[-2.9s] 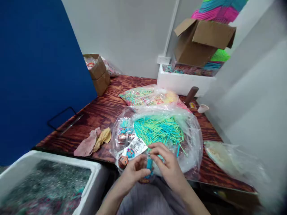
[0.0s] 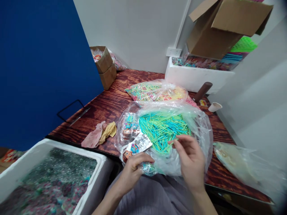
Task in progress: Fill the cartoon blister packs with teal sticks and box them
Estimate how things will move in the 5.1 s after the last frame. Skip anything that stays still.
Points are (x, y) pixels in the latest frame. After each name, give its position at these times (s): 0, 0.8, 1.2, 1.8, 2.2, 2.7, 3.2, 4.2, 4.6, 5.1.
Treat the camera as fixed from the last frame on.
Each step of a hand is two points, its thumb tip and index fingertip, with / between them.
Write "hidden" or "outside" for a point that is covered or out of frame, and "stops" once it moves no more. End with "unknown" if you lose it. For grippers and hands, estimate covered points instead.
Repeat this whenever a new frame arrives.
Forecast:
cartoon monkey pack: (148, 169) (149, 169) (148, 170) (135, 136) (131, 124) stops
bunch of teal sticks: (148, 168) (149, 169) (151, 164) (136, 132) (131, 121) stops
single green stick: (174, 141) (151, 168) (152, 163) hidden hidden hidden hidden hidden hidden hidden
bunch of teal and green sticks: hidden hidden hidden hidden hidden hidden (153, 121) (178, 138) (193, 147) (191, 151)
left hand: (147, 164)/(155, 164) (150, 166)/(156, 166) (151, 171)/(151, 175) unknown
right hand: (176, 142)/(177, 138) (167, 175)/(160, 173) (163, 163)/(157, 166) (162, 152)/(159, 143) (157, 151)/(154, 152) (144, 123)/(143, 122) (152, 121)/(153, 123) (151, 149)/(151, 153) (189, 146)/(185, 145) (188, 150)/(184, 150)

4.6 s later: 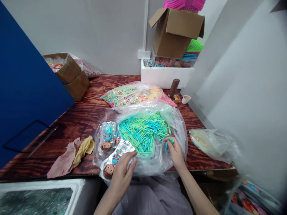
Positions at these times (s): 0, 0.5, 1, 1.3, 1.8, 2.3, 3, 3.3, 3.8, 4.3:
cartoon monkey pack: (117, 158) (117, 158) (122, 152) (122, 154) (120, 157) (113, 161) (106, 166) (104, 169) (106, 168) (118, 172)
bunch of teal and green sticks: (170, 142) (171, 146) (163, 150) (153, 152) (152, 154) (150, 155) (149, 157) (149, 158) stops
left hand: (135, 160)/(138, 154) (120, 158)/(118, 151) (120, 151)/(116, 144) (115, 150)/(116, 152) (113, 151)/(116, 149) (107, 154)/(108, 152) (104, 157)/(104, 154) (102, 157)/(104, 154) (105, 157)/(107, 154) (117, 160)/(119, 160)
right hand: (167, 141)/(164, 141) (168, 145)/(165, 146) (160, 150)/(155, 149) (151, 153)/(145, 152) (149, 154)/(143, 153) (147, 155)/(141, 154) (146, 157)/(139, 157) (146, 158)/(140, 158) (145, 158)/(140, 159) (145, 159)/(140, 161)

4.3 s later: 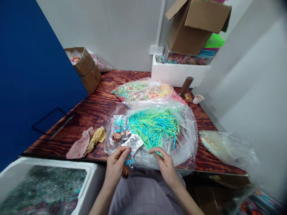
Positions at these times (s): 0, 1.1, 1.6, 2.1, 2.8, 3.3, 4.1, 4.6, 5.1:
cartoon monkey pack: (128, 161) (134, 166) (133, 165) (137, 160) (124, 152) (120, 128) stops
bunch of teal and green sticks: (158, 153) (159, 136) (149, 143) (139, 154) (126, 144) (120, 123) stops
left hand: (128, 150)/(130, 150) (136, 156)/(140, 156) (135, 156)/(139, 155) (136, 157)/(138, 153) (124, 144)/(125, 145) (117, 123)/(115, 119) (127, 154)/(135, 146) (129, 152)/(134, 145) (129, 151)/(134, 145)
right hand: (154, 153)/(149, 154) (157, 134)/(155, 134) (146, 141)/(145, 141) (142, 153)/(140, 156) (145, 137)/(141, 135) (143, 136)/(143, 134) (144, 133)/(144, 133) (147, 135)/(148, 135) (150, 143)/(155, 143)

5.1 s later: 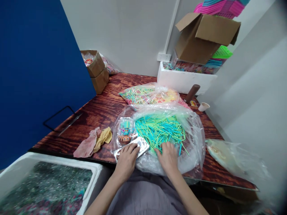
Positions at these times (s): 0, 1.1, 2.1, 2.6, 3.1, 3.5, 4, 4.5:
bunch of green and teal sticks: hidden (164, 138) hidden hidden (163, 130) (161, 139) (187, 141) (190, 152)
left hand: (136, 154)/(141, 148) (137, 154)/(141, 148) (138, 153)/(142, 148) (137, 154)/(141, 148) (139, 155)/(141, 147) (152, 144)/(153, 137) (155, 135)/(155, 127) (193, 160)/(193, 143)
right hand: (157, 148)/(161, 148) (162, 139)/(162, 142) (153, 140)/(151, 139) (156, 132)/(155, 134) (160, 131)/(162, 134) (160, 142)/(162, 143) (183, 142)/(181, 143) (186, 152)/(181, 149)

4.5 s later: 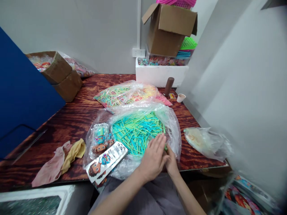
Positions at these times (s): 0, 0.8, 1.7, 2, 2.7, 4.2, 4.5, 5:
cartoon monkey pack: (106, 161) (110, 158) (95, 163) (87, 163) (107, 161) (94, 173) (92, 180) (98, 182)
bunch of green and teal sticks: (166, 148) (145, 155) (139, 156) (136, 158) (139, 159) hidden (163, 138) (160, 146)
left hand: (167, 156)/(166, 139) (112, 157)/(109, 150) (94, 149)/(94, 152) (89, 149)/(91, 150) (111, 149)/(113, 150) (97, 158)/(97, 159) (101, 163)/(101, 166) (106, 162)/(107, 164)
right hand: (162, 149)/(159, 146) (142, 155)/(137, 155) (136, 157)/(131, 157) (134, 158)/(128, 159) (135, 159)/(130, 159) unknown

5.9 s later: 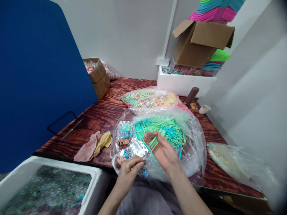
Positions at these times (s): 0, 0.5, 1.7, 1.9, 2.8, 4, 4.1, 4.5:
cartoon monkey pack: (142, 171) (140, 172) (140, 171) (142, 173) (127, 132) stops
bunch of green and teal sticks: (156, 140) (151, 148) (143, 162) (143, 168) (128, 128) stops
left hand: (144, 162)/(146, 166) (142, 161)/(144, 160) (142, 162)/(142, 158) (144, 166)/(146, 163) (123, 126)/(121, 122) (131, 148)/(133, 144) (134, 148)/(136, 144) (142, 148)/(143, 144)
right hand: (160, 133)/(157, 135) (149, 145)/(146, 147) (146, 160)/(145, 163) (146, 162)/(141, 167) (150, 125)/(148, 126) (155, 125)/(154, 127) (156, 126)/(155, 129) (158, 122)/(156, 123)

